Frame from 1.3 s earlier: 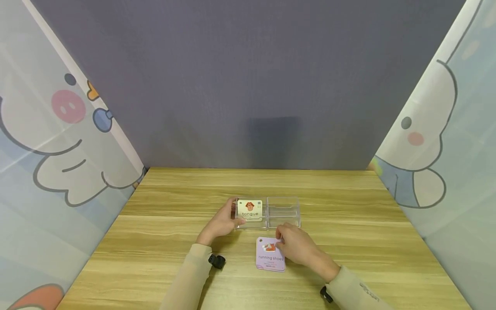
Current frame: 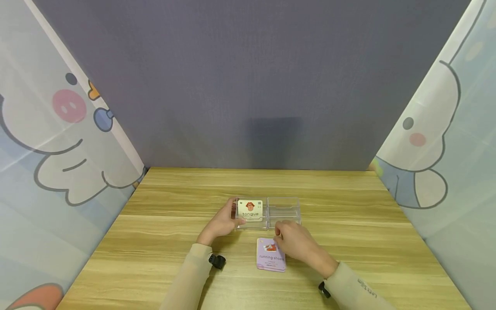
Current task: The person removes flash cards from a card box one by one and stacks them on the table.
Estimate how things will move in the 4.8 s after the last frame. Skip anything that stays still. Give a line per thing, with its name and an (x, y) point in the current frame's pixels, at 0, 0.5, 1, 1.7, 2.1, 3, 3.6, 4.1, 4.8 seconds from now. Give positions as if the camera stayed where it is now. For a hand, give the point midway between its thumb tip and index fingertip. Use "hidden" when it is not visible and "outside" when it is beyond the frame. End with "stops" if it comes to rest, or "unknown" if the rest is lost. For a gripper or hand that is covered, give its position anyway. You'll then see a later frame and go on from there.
right hand: (277, 244) (275, 238) (273, 229) (270, 219) (267, 215) (260, 207) (257, 206) stops

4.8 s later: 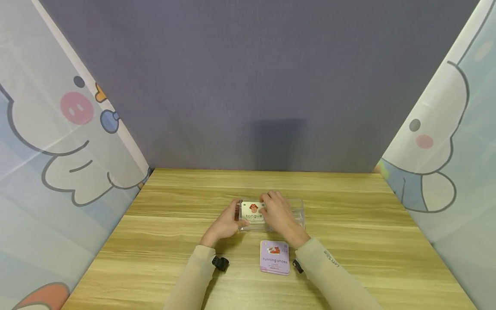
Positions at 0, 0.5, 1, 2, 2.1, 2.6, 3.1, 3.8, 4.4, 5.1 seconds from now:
yellow tongue flash card: (253, 213) (254, 213) (253, 213) (256, 209) (257, 208) (257, 206) (258, 203) (260, 202) (263, 203) (266, 204)
right hand: (259, 210) (260, 210) (260, 211) (263, 205) (263, 204) (263, 201) (265, 198) (268, 196) (271, 198) (275, 198)

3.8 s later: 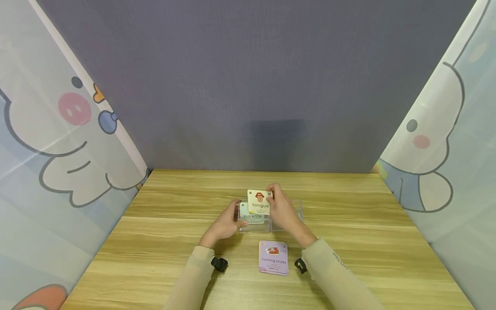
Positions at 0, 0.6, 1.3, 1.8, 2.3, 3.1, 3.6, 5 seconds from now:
yellow tongue flash card: (260, 202) (263, 204) (265, 204) (267, 206) (270, 209) (274, 215) (276, 217) (279, 227)
right hand: (267, 196) (271, 198) (274, 198) (276, 200) (279, 204) (284, 211) (286, 213) (291, 225)

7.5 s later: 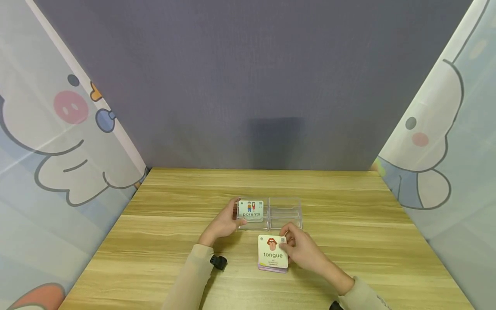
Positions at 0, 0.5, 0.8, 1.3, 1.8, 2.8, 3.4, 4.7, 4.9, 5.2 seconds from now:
right hand: (280, 247) (280, 249) (279, 248) (280, 251) (281, 254) (277, 236) (273, 222) (265, 211) stops

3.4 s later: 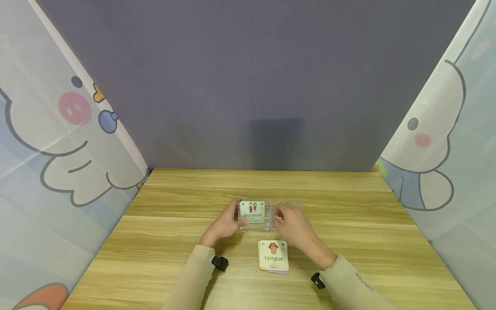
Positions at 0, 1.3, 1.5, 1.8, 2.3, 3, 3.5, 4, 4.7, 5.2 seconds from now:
right hand: (275, 223) (266, 212) (265, 211) (264, 210) (262, 208) (260, 207) (257, 208) (258, 209) (258, 204) (258, 202)

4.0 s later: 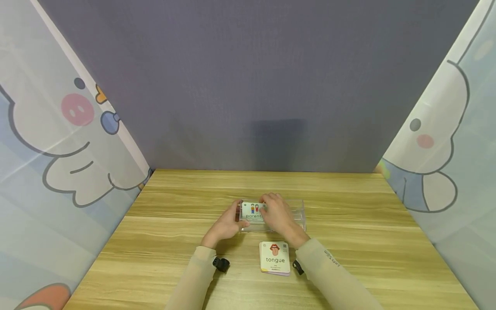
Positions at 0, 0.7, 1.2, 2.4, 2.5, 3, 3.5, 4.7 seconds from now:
light green parents flash card: (254, 213) (254, 209) (254, 208) (259, 207) (259, 207) (262, 208) (266, 211) (274, 216)
right hand: (259, 210) (259, 205) (258, 203) (262, 200) (263, 200) (267, 201) (272, 203) (280, 211)

